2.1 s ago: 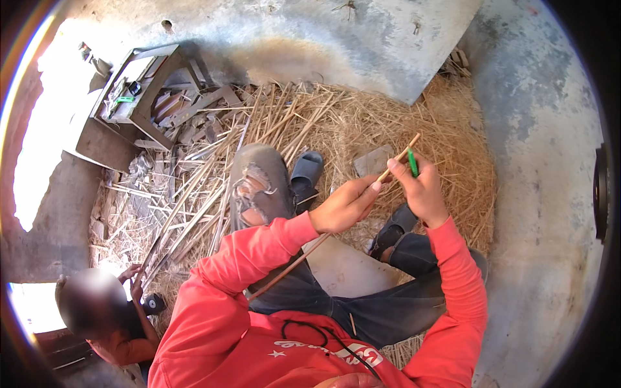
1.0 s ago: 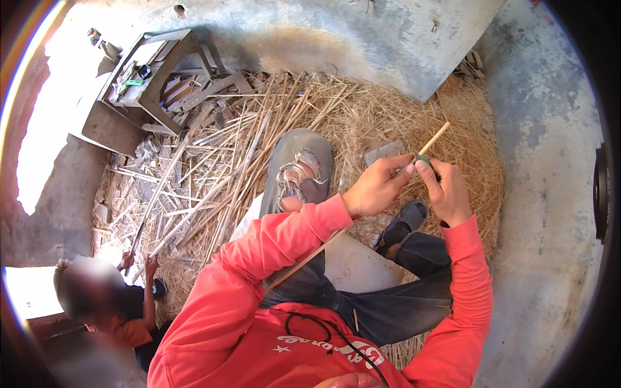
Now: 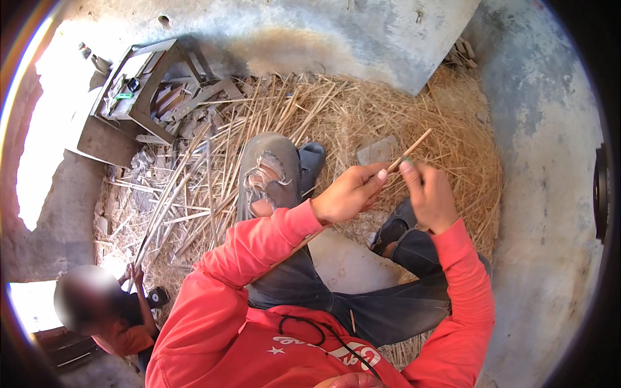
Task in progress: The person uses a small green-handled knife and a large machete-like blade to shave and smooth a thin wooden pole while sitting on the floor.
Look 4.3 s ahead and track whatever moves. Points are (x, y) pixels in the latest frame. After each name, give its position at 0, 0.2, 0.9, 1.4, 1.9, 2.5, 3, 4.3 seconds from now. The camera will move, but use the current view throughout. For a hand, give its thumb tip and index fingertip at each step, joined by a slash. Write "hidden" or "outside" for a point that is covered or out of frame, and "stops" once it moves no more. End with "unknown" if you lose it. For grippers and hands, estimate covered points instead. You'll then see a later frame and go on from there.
thin wooden stick: (347, 215) (353, 212) (347, 196) (353, 192) (352, 196) (349, 187) stops
small green-handled knife: (408, 161) (433, 159) (437, 151) (410, 166) (443, 143) (397, 170) (433, 158) (396, 175)
left hand: (386, 175)/(398, 175) (391, 178)/(403, 175) (378, 165)/(393, 162) (379, 176)/(386, 165) (380, 185)/(388, 174) (374, 181)/(378, 163) (380, 182)/(384, 162) (378, 187)/(374, 162)
right hand: (405, 163)/(406, 175) (425, 160)/(425, 177) (437, 151)/(434, 171) (401, 164)/(407, 180) (440, 143)/(434, 159) (388, 171)/(396, 176) (429, 159)/(427, 176) (425, 141)/(427, 163)

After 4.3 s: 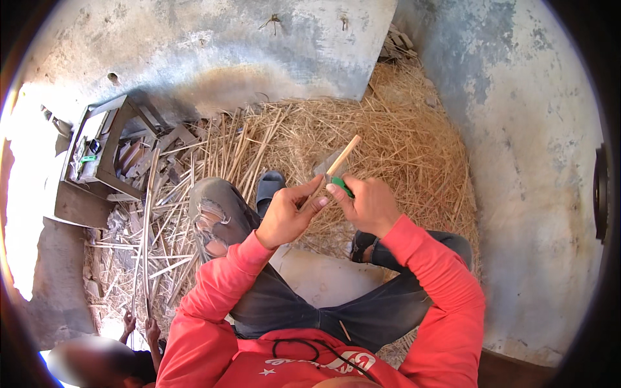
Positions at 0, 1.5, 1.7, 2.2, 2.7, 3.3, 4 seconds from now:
thin wooden stick: (300, 210) (298, 220) (289, 222) (173, 161) (189, 197) (441, 188) (400, 176)
small green-handled knife: (342, 185) hidden hidden (307, 316) (368, 274) (452, 220) (344, 258)
left hand: (326, 201)/(319, 178) (324, 209)/(321, 188) (320, 185)/(321, 167) unknown
right hand: (360, 146)/(371, 165) (409, 118)/(409, 144) (431, 133)/(424, 159) (284, 325)/(276, 308) (367, 252)/(348, 220) (453, 189)/(438, 165) (337, 266)/(352, 258)

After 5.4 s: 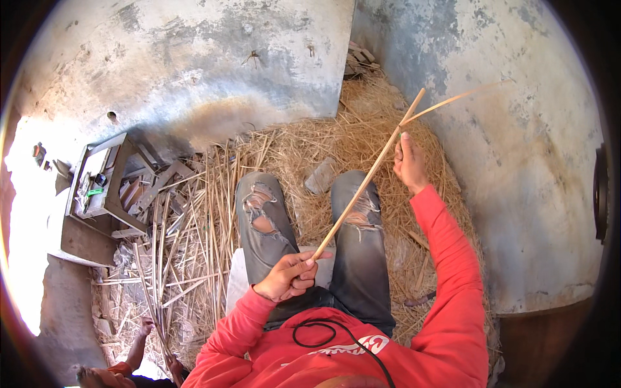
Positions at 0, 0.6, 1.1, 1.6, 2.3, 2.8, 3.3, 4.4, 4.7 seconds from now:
thin wooden stick: (370, 178) (362, 190) (329, 157) (352, 132) (366, 159) (363, 161) (365, 187) (363, 194) (350, 182)
small green-handled knife: (402, 134) (409, 142) (454, 161) (367, 198) (373, 168) (359, 184) (376, 187) (419, 154) (458, 146)
left hand: (312, 261)/(328, 255) (304, 267)/(314, 254) (294, 253)/(305, 243) (322, 224)/(325, 210) (328, 240)/(324, 224) (318, 252)/(316, 236) (304, 272)/(306, 258) (291, 277)/(299, 266) (296, 269)/(304, 261)
right hand: (407, 133)/(403, 155) (396, 144)/(401, 138) (475, 136)/(461, 137) (365, 201)/(366, 204) (362, 176)/(369, 180) (357, 193)/(365, 190) (381, 179)/(387, 174) (403, 152)/(410, 141) (454, 123)/(439, 135)

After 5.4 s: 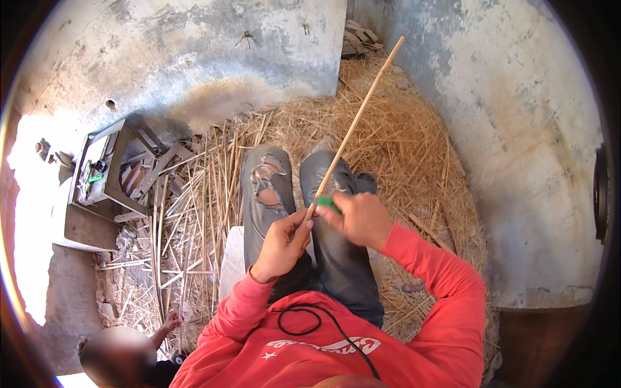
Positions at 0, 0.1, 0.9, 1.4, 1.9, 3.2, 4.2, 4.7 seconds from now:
thin wooden stick: (349, 134) (345, 137) (360, 139) (350, 149) (366, 154) (348, 133) (351, 144) (362, 165)
small green-handled knife: (327, 203) (328, 195) (360, 155) (352, 181) (354, 185) (325, 207) (357, 164) (405, 119)
left hand: (312, 224)/(319, 216) (309, 228)/(317, 220) (307, 240)/(315, 229) (296, 247)/(304, 237) (300, 252)/(309, 241) (303, 229)/(301, 212) (305, 234)/(302, 218) (299, 255)/(303, 242)
right hand: (322, 211)/(340, 206) (330, 193)/(351, 191) (346, 174)/(359, 173) (351, 184)/(363, 179) (361, 175)/(376, 176) (313, 219)/(334, 208) (342, 175)/(357, 180) (406, 118)/(409, 137)

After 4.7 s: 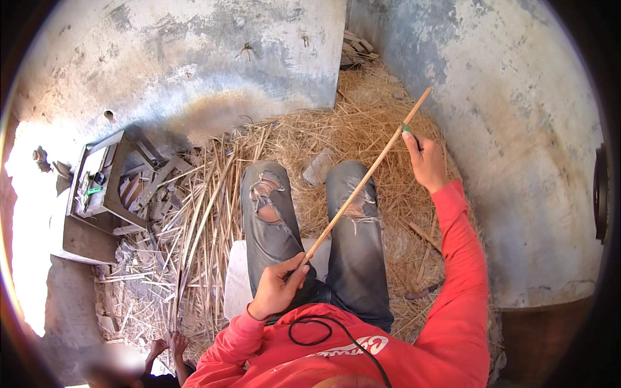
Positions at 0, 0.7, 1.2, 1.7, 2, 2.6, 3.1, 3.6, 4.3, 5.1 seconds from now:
thin wooden stick: (367, 178) (347, 142) (355, 149) (389, 204) (384, 210) (383, 205) (395, 201) (386, 214) (384, 214) (392, 201)
small green-handled knife: (408, 132) (387, 172) (446, 154) (400, 207) (408, 200) (367, 225) (389, 223) (431, 192) (415, 205) (396, 214)
left hand: (308, 268)/(310, 255) (303, 245)/(317, 244) (307, 244)/(323, 242) (326, 268)/(329, 267) (312, 270)/(306, 273) (318, 266)/(308, 269) (334, 256)/(324, 256) (308, 268)/(310, 258) (308, 266)/(310, 256) (326, 259)/(325, 253)
right hand: (408, 131)/(411, 149) (383, 176)/(385, 181) (437, 166)/(431, 172) (404, 207)/(392, 214) (409, 198)/(409, 212) (369, 226)/(369, 238) (391, 224)/(392, 219) (428, 192)/(431, 183) (415, 202)/(417, 191) (397, 211)/(399, 206)

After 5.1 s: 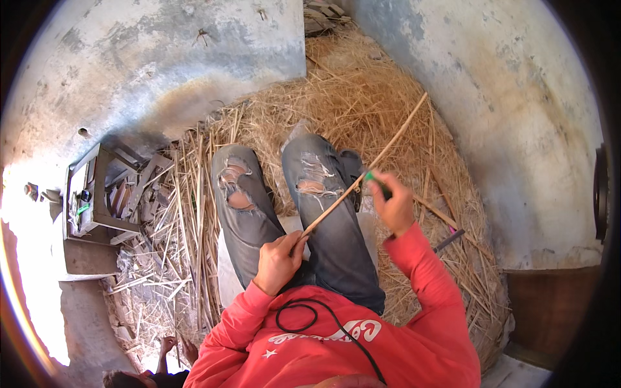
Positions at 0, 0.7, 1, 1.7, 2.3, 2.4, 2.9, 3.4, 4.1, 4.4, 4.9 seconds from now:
thin wooden stick: (369, 170) (375, 162) (373, 161) (379, 159) (382, 160) (379, 161) (375, 161) stops
small green-handled knife: (376, 183) (342, 219) (340, 221) (337, 229) (395, 184) (387, 185) (347, 217) (358, 205) (348, 214) (345, 217) (377, 188)
left hand: (304, 239)/(302, 233) (316, 231)/(314, 228) (316, 231)/(315, 229) (315, 236)/(312, 228) (314, 238)/(312, 228) (316, 238)/(314, 227) (318, 234)/(316, 225) stops
right hand: (376, 179)/(378, 174) (342, 221)/(345, 211) (337, 226)/(337, 216) (326, 234)/(331, 230) (390, 185)/(395, 178) (379, 189)/(385, 181) (348, 220)/(351, 211) (354, 212)/(356, 201) (348, 217)/(350, 207) (342, 221)/(344, 210) (369, 190)/(373, 182)

